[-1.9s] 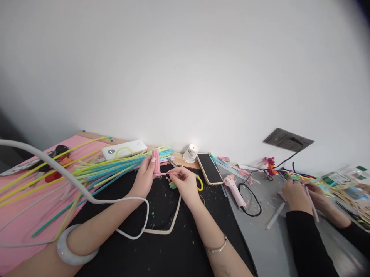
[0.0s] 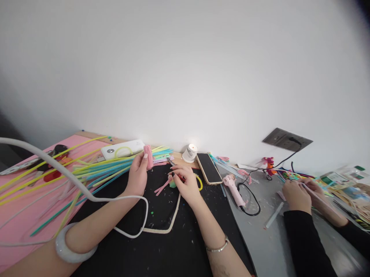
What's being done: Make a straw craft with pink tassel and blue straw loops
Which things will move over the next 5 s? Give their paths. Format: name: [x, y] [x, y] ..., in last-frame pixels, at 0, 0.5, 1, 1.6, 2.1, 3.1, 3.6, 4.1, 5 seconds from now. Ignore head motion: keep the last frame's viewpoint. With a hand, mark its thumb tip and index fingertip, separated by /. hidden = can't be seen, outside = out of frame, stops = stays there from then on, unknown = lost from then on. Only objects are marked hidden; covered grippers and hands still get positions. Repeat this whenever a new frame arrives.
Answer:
flat pink pipe-cleaner bundle: hidden hidden [157, 160] [164, 166] [166, 167] [171, 171] stops
folded pink pipe-cleaner piece: [161, 163] [159, 164] [175, 167] [184, 176] [182, 168] [179, 163] [177, 165] [174, 166] hidden
right hand: [175, 175]/[168, 176] [166, 164]/[161, 166] [182, 167]/[180, 165] [188, 166]/[184, 165] [181, 169]/[182, 167] [189, 170]/[182, 165] [185, 172]/[179, 170] [178, 174]/[173, 174] [176, 176]/[172, 175]

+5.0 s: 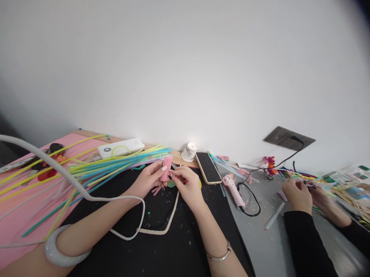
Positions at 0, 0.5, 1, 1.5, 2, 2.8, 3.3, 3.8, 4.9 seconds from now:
flat pink pipe-cleaner bundle: [166, 169] [173, 177] [171, 174] [163, 159] [161, 163] [158, 168] stops
folded pink pipe-cleaner piece: [157, 190] [157, 190] [157, 190] [160, 190] [177, 168] [170, 176] [173, 178] [173, 176] [175, 174]
left hand: [169, 168]/[171, 165] [175, 177]/[177, 172] [171, 172]/[176, 168] [158, 158]/[156, 158] unknown
right hand: [173, 176]/[169, 175] [179, 172]/[180, 174] [178, 171]/[179, 173] [168, 185]/[163, 182] [182, 170]/[180, 169] [176, 175]/[175, 172] [179, 170]/[179, 172] [181, 167]/[181, 174] [231, 177]/[235, 172]

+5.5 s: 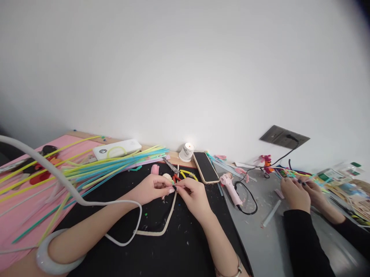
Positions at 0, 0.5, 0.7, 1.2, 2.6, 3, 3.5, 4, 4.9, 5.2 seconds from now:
folded pink pipe-cleaner piece: [174, 185] [176, 185] [173, 189] [175, 182] [177, 188] [177, 187] [176, 188] [178, 184] [179, 185] [174, 175]
left hand: [174, 190]/[174, 192] [174, 188]/[169, 192] [174, 188]/[169, 192] [173, 187]/[166, 192] [173, 185]/[171, 184] [171, 188]/[174, 186] [171, 191]/[176, 186] [176, 188]/[175, 186] [171, 183]/[171, 191] [167, 176]/[164, 182]
right hand: [177, 186]/[174, 190] [182, 181]/[181, 186] [176, 187]/[176, 185] [182, 182]/[175, 182] [181, 182]/[182, 187] [185, 179]/[184, 185] [184, 181]/[185, 187] [188, 179]/[188, 185] [189, 179]/[187, 183] [222, 176]/[224, 170]

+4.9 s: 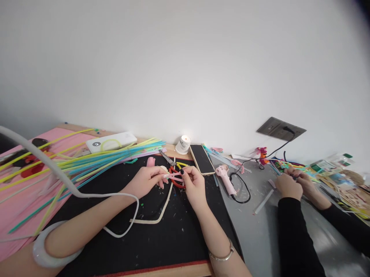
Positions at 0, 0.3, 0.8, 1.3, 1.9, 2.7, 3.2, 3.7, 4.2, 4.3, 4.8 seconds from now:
folded pink pipe-cleaner piece: [174, 176] [169, 167] [168, 163] [167, 163] stops
pink hot glue gun: [225, 179] [225, 179] [223, 173] [235, 165] [192, 173] [192, 173] [193, 172] [194, 171] [196, 170] stops
left hand: [167, 174]/[166, 182] [162, 168]/[159, 174] [160, 164]/[159, 170] [159, 164]/[158, 170] [157, 166]/[155, 175] stops
right hand: [184, 170]/[183, 175] [217, 168]/[220, 162] [222, 179]/[231, 176] [224, 167]/[222, 169] [185, 180]/[181, 172] [184, 180]/[180, 176] [185, 179]/[181, 174] [187, 178]/[183, 172] [187, 176]/[185, 173] stops

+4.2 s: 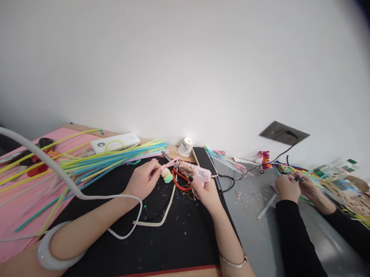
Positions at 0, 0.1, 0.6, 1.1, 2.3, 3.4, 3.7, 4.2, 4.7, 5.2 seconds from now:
folded pink pipe-cleaner piece: [169, 164] [169, 164] [169, 163] [169, 163] [169, 162] [169, 162] [169, 162] [169, 162] [176, 172] [179, 177]
pink hot glue gun: [199, 173] [199, 173] [200, 172] [202, 172] [205, 171] [227, 166] [223, 166] [225, 177] [229, 184] [229, 184]
left hand: [161, 167]/[158, 176] [161, 167]/[158, 176] [161, 167]/[158, 176] [161, 167]/[159, 175] [161, 167]/[159, 175] [160, 167]/[158, 174] [160, 167]/[157, 175] [160, 167]/[158, 174] [165, 172]/[165, 179] [167, 175]/[168, 182]
right hand: [190, 179]/[187, 175] [191, 179]/[188, 174] [192, 178]/[189, 175] [193, 177]/[190, 173] [196, 176]/[193, 174] [223, 173]/[225, 171] [220, 173]/[221, 170] [227, 184]/[230, 179] [201, 176]/[202, 164] [183, 179]/[182, 177]

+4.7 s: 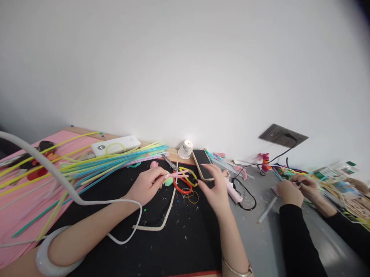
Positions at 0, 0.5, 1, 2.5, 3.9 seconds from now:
right hand: [201, 179]/[203, 166] [184, 182]/[183, 180] [184, 182]/[181, 180] [182, 181]/[178, 182] [185, 183]/[184, 183]

